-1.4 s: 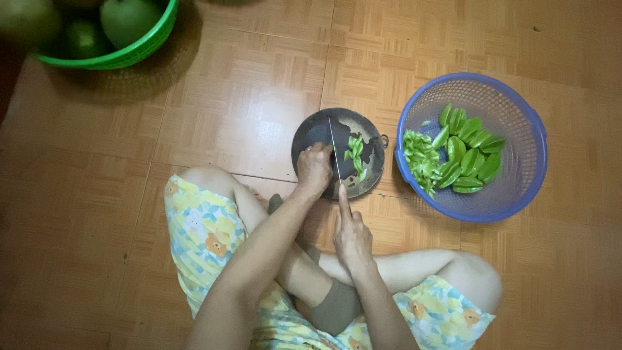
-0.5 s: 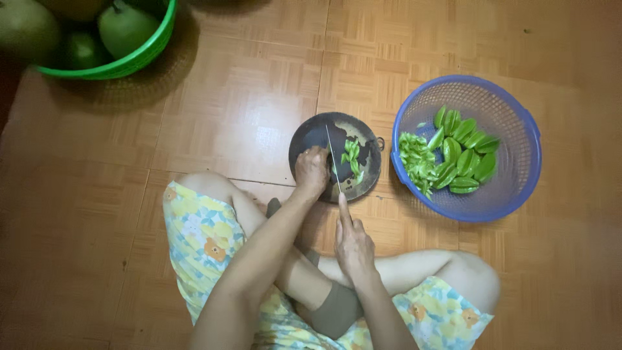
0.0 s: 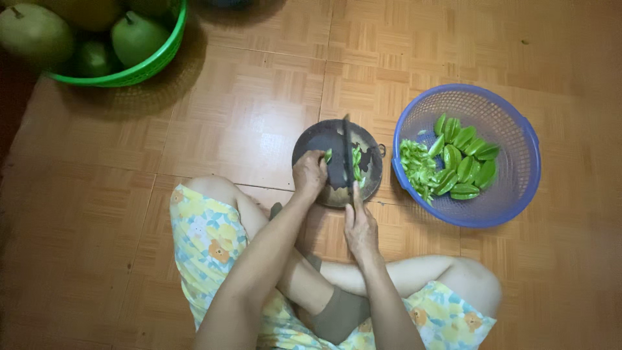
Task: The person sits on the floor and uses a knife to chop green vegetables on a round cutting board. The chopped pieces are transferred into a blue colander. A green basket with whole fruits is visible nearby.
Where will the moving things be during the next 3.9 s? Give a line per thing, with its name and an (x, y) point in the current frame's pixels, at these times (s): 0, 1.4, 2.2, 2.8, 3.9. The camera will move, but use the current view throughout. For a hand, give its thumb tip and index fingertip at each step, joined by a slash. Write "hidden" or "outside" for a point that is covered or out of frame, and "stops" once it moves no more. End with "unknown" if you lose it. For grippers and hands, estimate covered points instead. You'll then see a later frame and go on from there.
cleaver knife with dark handle: (350, 173) (348, 169) (347, 167) (355, 166) (378, 186)
left hand: (323, 159)/(323, 153) (324, 161)/(322, 154) (329, 165)/(327, 157) (338, 173)/(355, 151) (360, 196)/(348, 150)

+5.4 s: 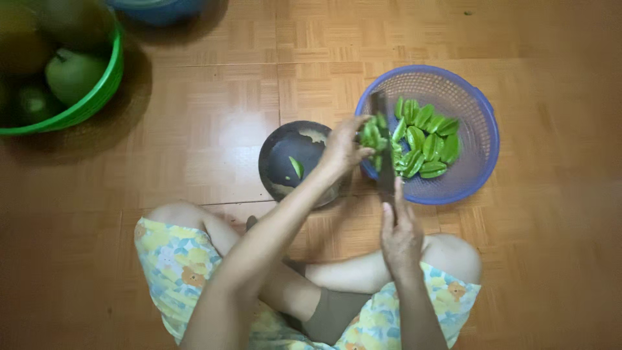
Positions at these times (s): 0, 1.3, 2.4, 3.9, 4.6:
cleaver knife with dark handle: (387, 160) (387, 174) (319, 177) (326, 173) (327, 175)
small green star fruit wedge: (296, 167) (296, 167) (303, 159) stops
left hand: (369, 151)/(366, 119) (343, 157)/(341, 144) (303, 167)/(306, 160) (300, 161)/(299, 151) (301, 160)/(300, 152)
right hand: (385, 206)/(399, 177) (388, 227)/(400, 195) (334, 221)/(329, 193) (330, 213)/(332, 185) (335, 208)/(336, 182)

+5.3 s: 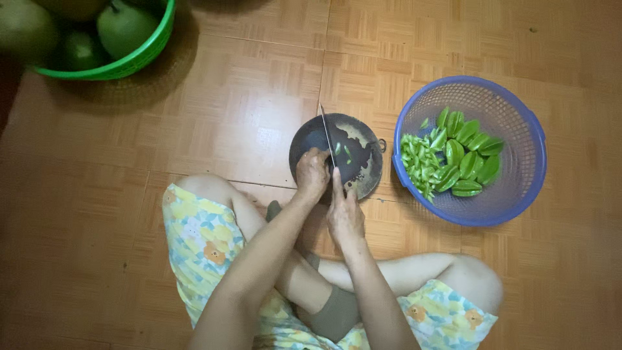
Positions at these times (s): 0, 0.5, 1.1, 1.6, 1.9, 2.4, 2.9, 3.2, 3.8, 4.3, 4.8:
cleaver knife with dark handle: (332, 157) (339, 178) (329, 157) (334, 178) (330, 163) (340, 170) (332, 167) (329, 152) (338, 174) (334, 151) (338, 176)
right hand: (337, 202)/(339, 170) (341, 226)/(345, 196) (332, 202)/(336, 169) (337, 228)/(343, 197) (335, 215)/(337, 180) (340, 213)/(347, 184) (332, 213)/(339, 184) (329, 194)/(336, 167) (339, 224)/(346, 195) (333, 194)/(339, 167) (338, 227)/(346, 197)

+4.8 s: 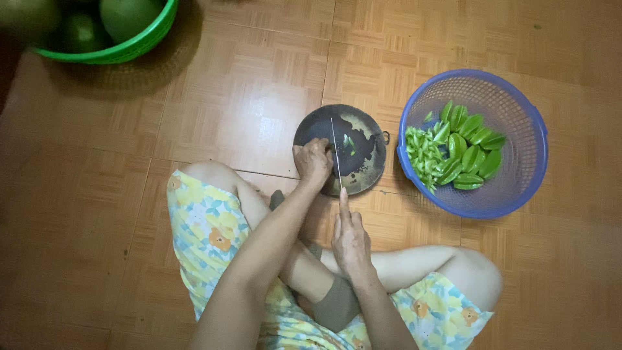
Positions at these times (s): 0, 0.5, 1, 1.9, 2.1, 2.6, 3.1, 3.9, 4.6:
cleaver knife with dark handle: (339, 169) (336, 155) (338, 168) (343, 166) (339, 167) (345, 167) (339, 167) (350, 164) (346, 167)
left hand: (328, 151)/(329, 144) (328, 153)/(329, 145) (329, 151)/(328, 145) (328, 153)/(327, 146) (328, 152)/(329, 147) (331, 153)/(331, 148) (320, 138)/(320, 128) (335, 144)/(335, 134) (398, 176)/(402, 156)
right hand: (338, 219)/(347, 190) (332, 197)/(340, 170) (336, 217)/(345, 188) (337, 212)/(348, 185) (335, 213)/(345, 185) (346, 201)/(356, 174) (340, 205)/(348, 179) (357, 201)/(371, 179) (427, 186)/(448, 168)

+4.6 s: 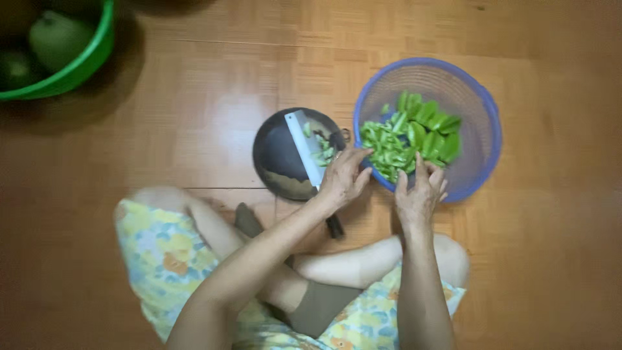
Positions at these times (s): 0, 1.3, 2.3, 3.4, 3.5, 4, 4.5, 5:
cleaver knife with dark handle: (312, 171) (312, 171) (314, 165) (359, 195) (348, 193) (329, 199) (305, 173) (314, 172)
green star fruit: (410, 162) (398, 159) (285, 153) (289, 143) (289, 145) (291, 145) (282, 140) (296, 146)
left hand: (368, 170)/(369, 149) (398, 158)/(405, 136) (287, 145)/(279, 134) (308, 150)/(309, 135) (310, 149)/(311, 139) (298, 155)/(285, 131) (288, 147)/(274, 129) (299, 156)/(295, 139)
right hand: (400, 176)/(417, 156) (417, 190)/(420, 172) (325, 204)/(331, 175) (362, 248)/(372, 222) (354, 245)/(360, 221) (339, 235)/(336, 218) (315, 209)/(318, 193) (335, 222)/(339, 193)

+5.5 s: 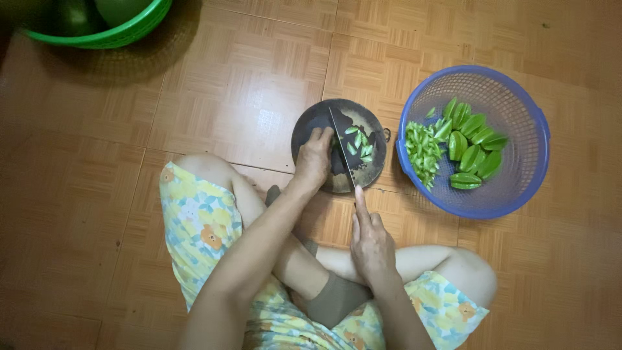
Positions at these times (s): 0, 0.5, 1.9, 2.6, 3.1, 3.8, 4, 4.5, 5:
cleaver knife with dark handle: (348, 167) (337, 149) (391, 155) (345, 165) (344, 174) (327, 138) (326, 138) (330, 152) (335, 134)
green star fruit: (329, 141) (326, 136) (334, 129) (322, 136) (328, 140) (326, 138) (323, 138) (312, 130) (318, 133)
left hand: (325, 143)/(330, 132) (322, 140)/(329, 124) (340, 134)/(347, 117) (318, 144)/(317, 133) (316, 143)/(325, 135) (316, 147)/(323, 136) (317, 143)/(323, 134) (307, 139)/(307, 126) (313, 143)/(315, 132)
right hand: (354, 220)/(358, 189) (342, 193)/(349, 162) (375, 198)/(380, 188) (348, 208)/(357, 179) (352, 221)/(355, 188) (336, 177)/(336, 147) (332, 176)/(334, 147) (339, 188)/(338, 161) (346, 160)/(345, 134)

